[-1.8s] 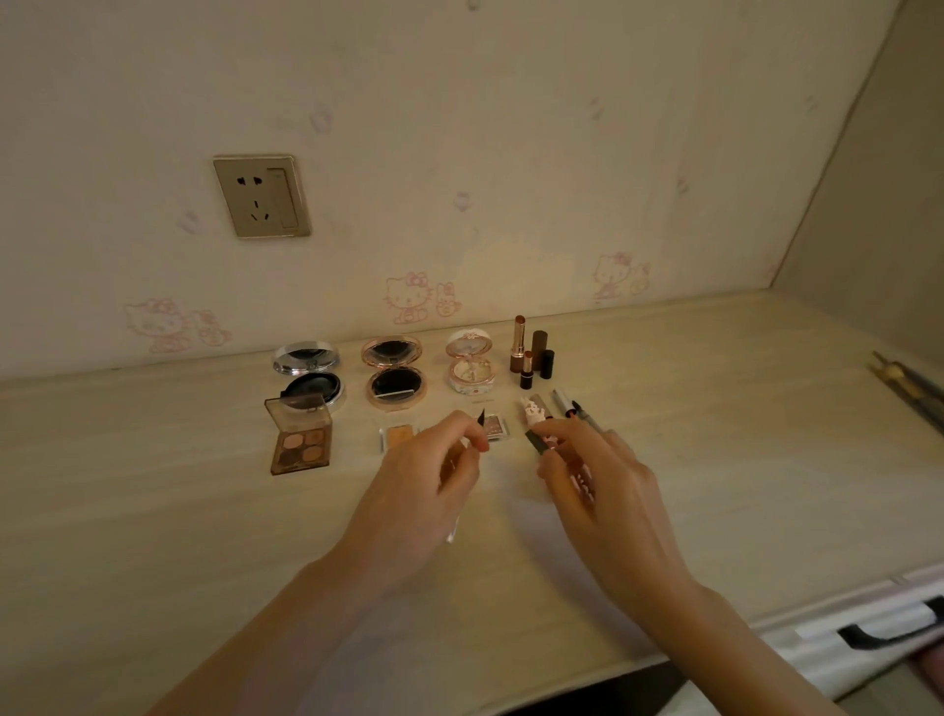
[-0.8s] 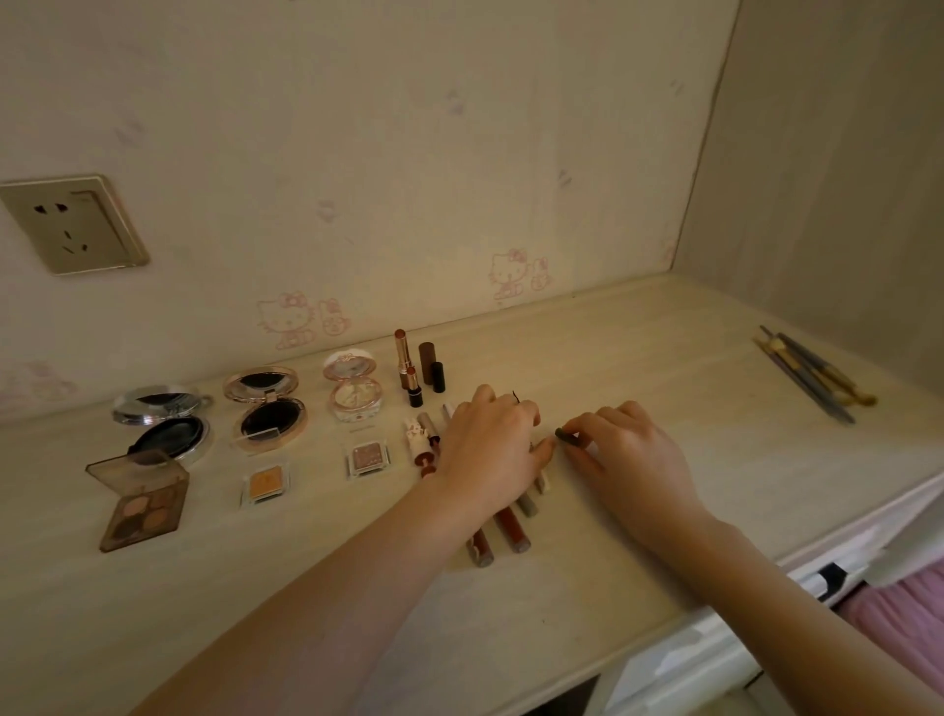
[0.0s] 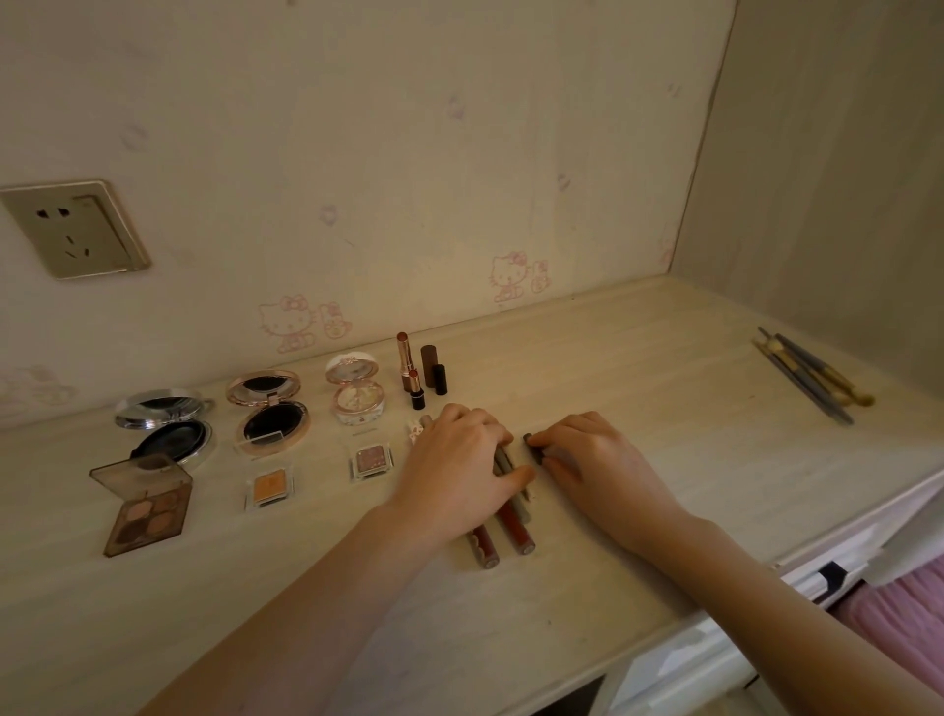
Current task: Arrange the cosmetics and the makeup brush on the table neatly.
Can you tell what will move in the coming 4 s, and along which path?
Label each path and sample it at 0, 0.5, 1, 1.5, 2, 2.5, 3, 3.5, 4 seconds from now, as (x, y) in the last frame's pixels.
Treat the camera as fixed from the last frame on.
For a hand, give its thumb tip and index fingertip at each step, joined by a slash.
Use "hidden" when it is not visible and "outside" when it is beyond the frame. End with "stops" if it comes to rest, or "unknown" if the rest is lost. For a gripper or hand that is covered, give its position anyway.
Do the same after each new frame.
white eyeliner pen: (515, 477) (514, 469) (515, 455) (516, 441) stops
bunch of three gray makeup brushes: (804, 384) (804, 384) (804, 384) (804, 384) (804, 384) (786, 374) (726, 355) (767, 332) (749, 353)
pair of gray and gold makeup brushes: (819, 369) (819, 369) (819, 369) (819, 369) (819, 369) (823, 365) (841, 367) (869, 365) (846, 372)
left hand: (539, 463)/(514, 429) (530, 450)/(514, 420) (584, 426)/(585, 409) (725, 410)/(728, 400) (793, 374)/(786, 363) (789, 372)/(777, 372) (696, 360)/(709, 355) (792, 345)/(752, 340) (752, 365)/(734, 358)
right hand: (548, 451)/(529, 433) (547, 453)/(530, 433) (638, 448)/(622, 428) (798, 418)/(782, 399) (854, 360)/(843, 348) (823, 364)/(820, 341) (830, 377)/(834, 358) (809, 359)/(838, 366) (802, 374)/(821, 371)

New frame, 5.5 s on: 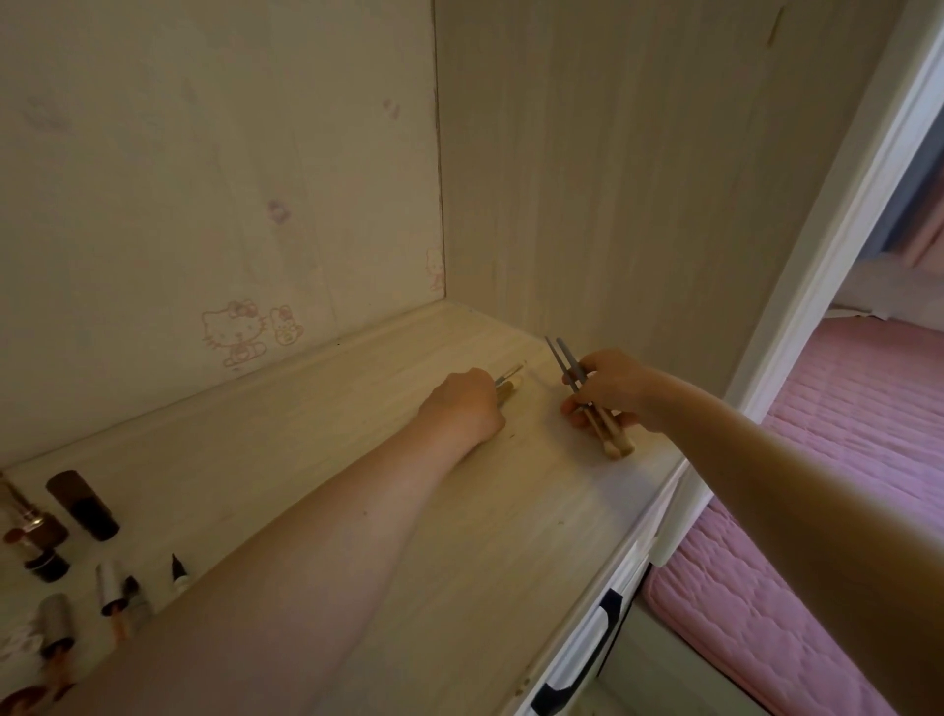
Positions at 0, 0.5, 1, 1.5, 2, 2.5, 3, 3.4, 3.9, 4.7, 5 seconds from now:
bunch of three gray makeup brushes: (494, 390) (405, 407) outside hidden hidden hidden hidden hidden hidden hidden hidden
pair of gray and gold makeup brushes: (588, 400) (556, 411) (365, 483) outside outside outside outside outside outside outside outside
left hand: (490, 413)/(480, 403) (433, 406)/(441, 414) (156, 503)/(192, 509) outside outside outside outside outside outside outside outside
right hand: (579, 396)/(563, 387) (554, 409)/(528, 398) (381, 467)/(339, 462) (2, 688)/outside outside outside outside outside outside outside outside

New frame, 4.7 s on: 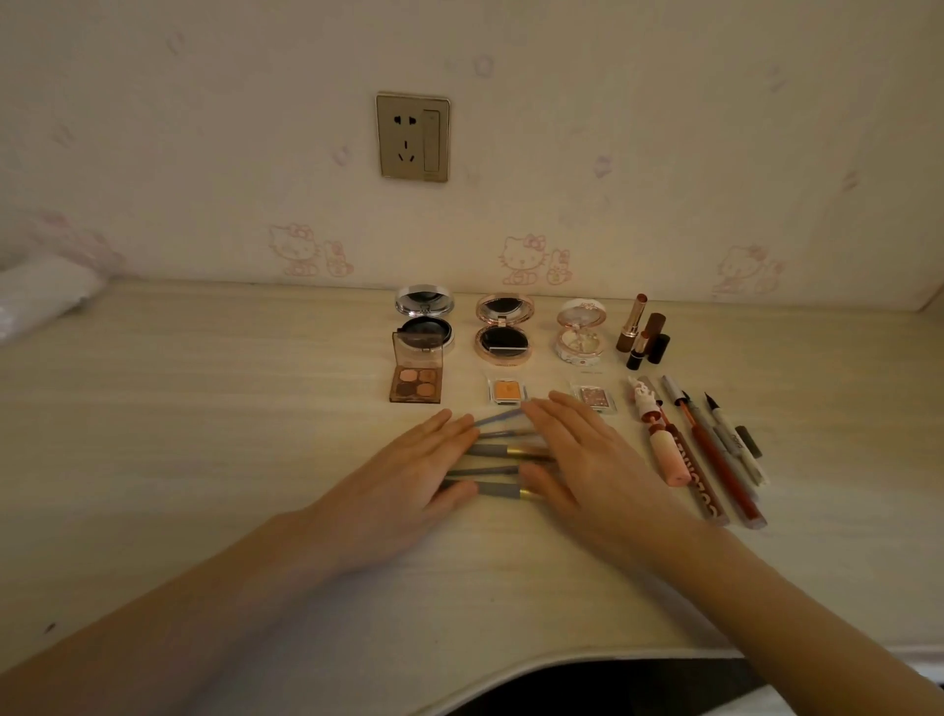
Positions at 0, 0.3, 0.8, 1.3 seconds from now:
left hand: (478, 483)/(483, 418) (477, 479)/(492, 420) (491, 508)/(514, 462) (491, 489)/(491, 421)
right hand: (521, 462)/(518, 397) (518, 453)/(518, 400) (518, 470)/(508, 432) (514, 484)/(511, 419)

